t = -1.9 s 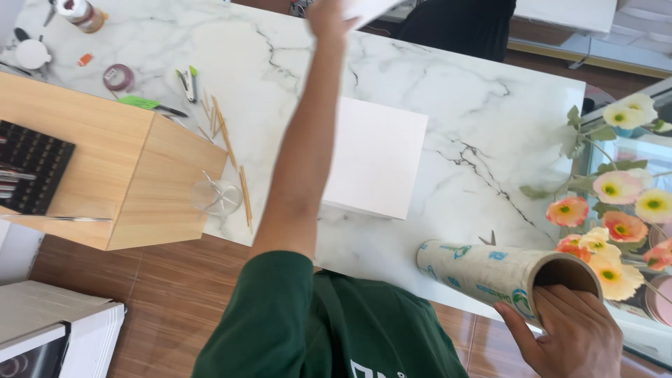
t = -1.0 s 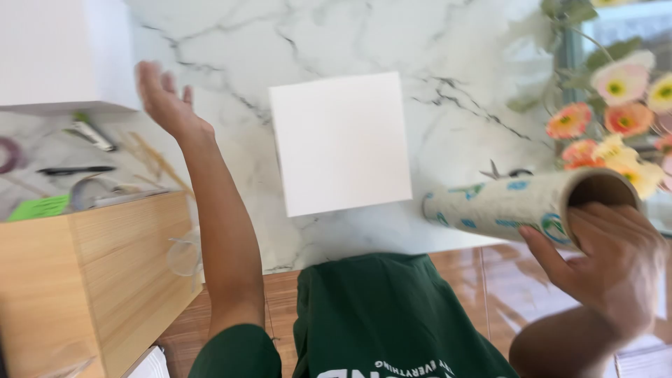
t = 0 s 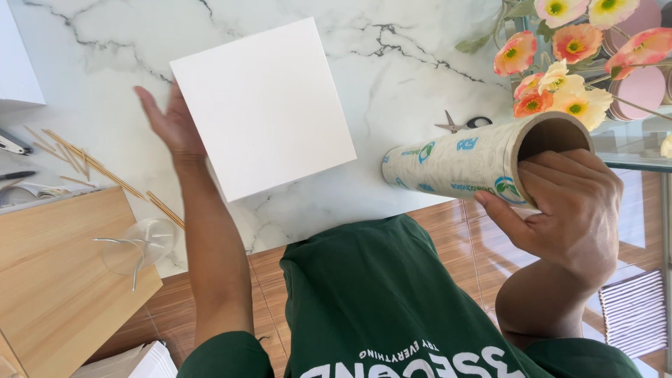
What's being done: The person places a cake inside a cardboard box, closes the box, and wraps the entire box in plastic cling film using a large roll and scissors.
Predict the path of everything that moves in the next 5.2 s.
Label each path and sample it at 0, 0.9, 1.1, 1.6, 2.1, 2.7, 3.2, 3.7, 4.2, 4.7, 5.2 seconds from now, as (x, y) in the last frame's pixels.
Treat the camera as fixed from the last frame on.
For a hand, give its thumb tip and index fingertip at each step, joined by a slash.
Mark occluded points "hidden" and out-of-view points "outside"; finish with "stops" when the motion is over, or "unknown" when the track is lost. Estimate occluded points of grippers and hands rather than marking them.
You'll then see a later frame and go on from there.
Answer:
large roll of cling film: (483, 161) (468, 164) (462, 165) (449, 172) (454, 177) (430, 175) (422, 193) (427, 187) (440, 184) (459, 185) (431, 199)
left hand: (128, 93)/(182, 61) (448, 192)/(447, 165) (441, 191)/(439, 173) (422, 186)/(416, 179) (399, 172)/(400, 168) (412, 194)/(411, 178) (411, 197)/(406, 194) (389, 186)/(394, 190) (391, 188)/(389, 185) (390, 197)/(382, 195) (362, 206)/(357, 199)
right hand: (483, 191)/(511, 181) (470, 209)/(492, 183) (462, 209)/(483, 187) (449, 215)/(468, 190) (460, 222)/(474, 200) (421, 206)/(422, 185) (422, 193)/(435, 192) (427, 197)/(436, 192) (444, 191)/(452, 186) (477, 197)/(480, 188) (431, 229)/(441, 223)

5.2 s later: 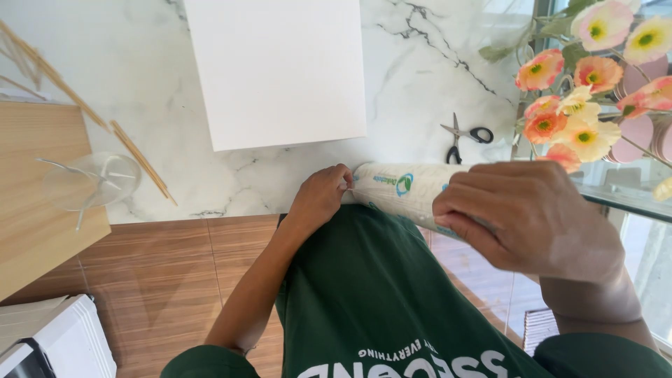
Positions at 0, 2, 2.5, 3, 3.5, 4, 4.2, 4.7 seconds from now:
large roll of cling film: (428, 194) outside outside outside outside outside outside outside
left hand: (349, 191)/(345, 182) outside outside outside outside outside outside outside
right hand: (437, 220)/(450, 216) outside outside outside outside outside outside outside

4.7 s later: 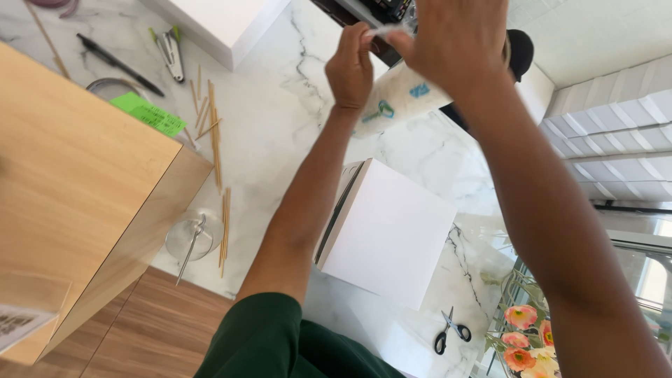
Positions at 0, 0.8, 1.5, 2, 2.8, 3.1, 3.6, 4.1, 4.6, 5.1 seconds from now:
large roll of cling film: (412, 92) (432, 86) (459, 97) (483, 100) (555, 180) (554, 179) (552, 178) (545, 136) (539, 160) (549, 195)
left hand: (369, 35)/(367, 29) (328, 0)/outside outside/(258, 2) unknown
right hand: (393, 37)/(417, 6) (455, 116)/(499, 87) (502, 125)/(507, 102) (540, 125)/(553, 104) (614, 207)/(614, 186) (611, 211)/(606, 200) (592, 205)/(608, 188) (586, 141)/(587, 134) (575, 171)/(588, 160) (585, 217)/(595, 206)

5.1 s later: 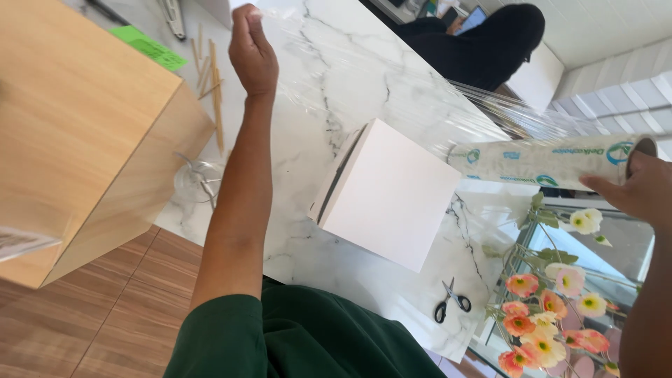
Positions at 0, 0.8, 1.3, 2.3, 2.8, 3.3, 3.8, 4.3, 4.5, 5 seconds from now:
large roll of cling film: (548, 162) (547, 147) (512, 176) stops
left hand: (255, 16)/(258, 12) (242, 12)/(249, 7) (235, 30)/(242, 26) (280, 69)/(250, 34) (249, 125)/(256, 121) (268, 208)/(269, 199) (283, 228)/(282, 223) (302, 246)/(302, 239) (312, 244)/(311, 234) (342, 276)/(337, 274)
right hand: (585, 183)/(595, 172) (604, 151)/(617, 152) (279, 48)/(276, 7) (276, 13)/(281, 12) (293, 75)/(295, 70) (310, 205)/(305, 199) (367, 242)/(354, 239) (377, 245)/(364, 242) (380, 247)/(366, 246) (376, 256)/(364, 241)

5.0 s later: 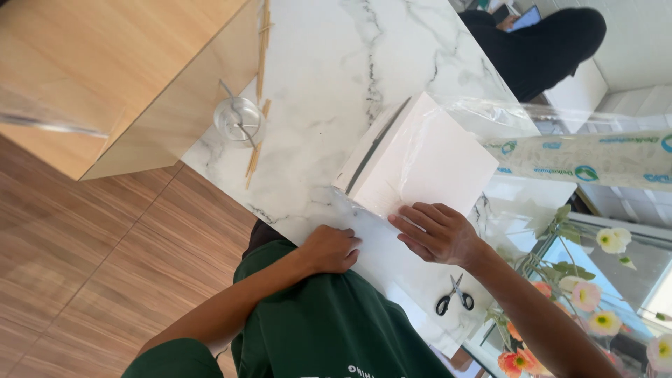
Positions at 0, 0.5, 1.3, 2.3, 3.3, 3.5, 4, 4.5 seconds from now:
large roll of cling film: (583, 159) (583, 159) (583, 164) (567, 213) (585, 213) (581, 218) (576, 228) (565, 253)
left hand: (356, 252)/(351, 249) (336, 176)/(345, 154) (359, 198)/(344, 160) (339, 199)/(331, 168) (489, 172)/(479, 171) stops
right hand: (400, 235)/(392, 218) (398, 217)/(400, 211) (601, 168)/(630, 164) (560, 243)/(597, 251) (557, 231)/(577, 227) (554, 236)/(575, 230) (556, 251)/(581, 252) (557, 270)/(581, 276)

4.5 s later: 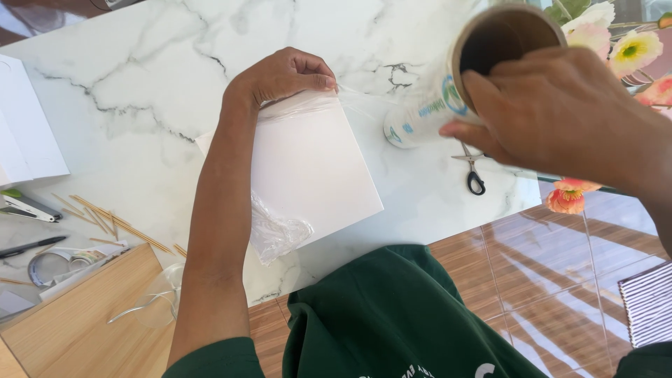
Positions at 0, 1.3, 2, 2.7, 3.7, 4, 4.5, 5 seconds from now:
large roll of cling film: (457, 89) (438, 277) (406, 287) (406, 287) (325, 320) (311, 321) (291, 340) (242, 344)
right hand: (453, 133)/(492, 98) (510, 347)/(485, 328) (409, 211)/(403, 204) (384, 211)/(380, 204) (382, 201)/(379, 200) stops

